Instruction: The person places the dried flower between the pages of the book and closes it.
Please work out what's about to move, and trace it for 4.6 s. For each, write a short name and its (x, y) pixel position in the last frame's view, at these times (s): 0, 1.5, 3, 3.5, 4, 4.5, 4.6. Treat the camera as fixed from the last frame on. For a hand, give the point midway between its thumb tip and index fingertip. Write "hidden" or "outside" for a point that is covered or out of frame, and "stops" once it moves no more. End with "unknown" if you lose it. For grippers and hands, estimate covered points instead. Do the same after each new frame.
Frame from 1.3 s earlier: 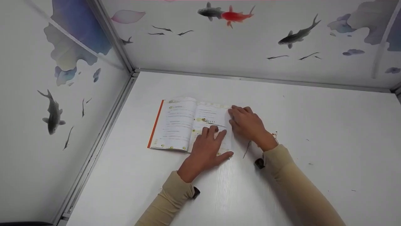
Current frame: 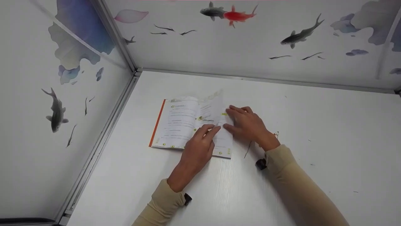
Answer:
left hand: (218, 133) (171, 126) (209, 131) stops
right hand: (229, 117) (228, 118) (228, 119) (230, 117) (255, 123) (255, 148) (253, 145)

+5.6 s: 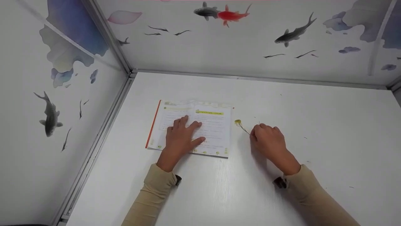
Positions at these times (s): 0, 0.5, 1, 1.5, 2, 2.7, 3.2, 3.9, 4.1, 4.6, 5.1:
yellow dried flower with thin stem: (242, 127) (240, 130) (232, 119) (209, 115) (208, 118) (206, 121) stops
left hand: (205, 131) (205, 131) (205, 131) (205, 131) (205, 131) (205, 131) (205, 131) (211, 139) (218, 140) (224, 143) (224, 138)
right hand: (258, 137) (261, 135) (254, 128) (230, 124) (222, 123) (220, 121) (230, 115) stops

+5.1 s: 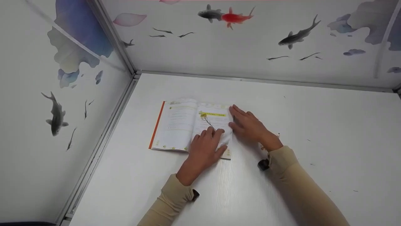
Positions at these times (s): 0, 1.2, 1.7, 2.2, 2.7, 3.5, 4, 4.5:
left hand: (227, 139) (203, 131) (175, 125) (169, 131) (170, 135) (210, 136) stops
right hand: (233, 116) (228, 120) (228, 120) (228, 120) (228, 120) (228, 119) (229, 119) (245, 121)

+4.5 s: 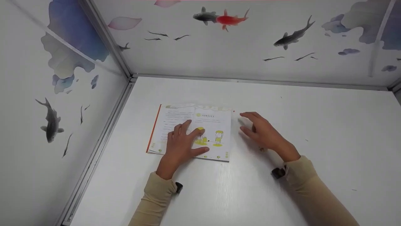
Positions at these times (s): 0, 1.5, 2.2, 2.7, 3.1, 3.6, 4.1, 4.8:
dried sprig with orange buds: (263, 149) (266, 147) (234, 134) (211, 125) (208, 122) (211, 121) stops
left hand: (209, 139) (209, 140) (209, 140) (208, 140) (208, 140) (208, 140) (208, 139) (191, 129)
right hand: (243, 123) (286, 150) (252, 136) (230, 129) (222, 131) (228, 119) stops

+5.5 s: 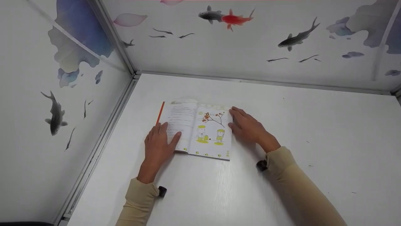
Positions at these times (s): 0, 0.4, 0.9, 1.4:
orange-covered book: (192, 129) (197, 128) (202, 126) (209, 126)
left hand: (176, 129) (182, 126) (188, 123) (217, 138)

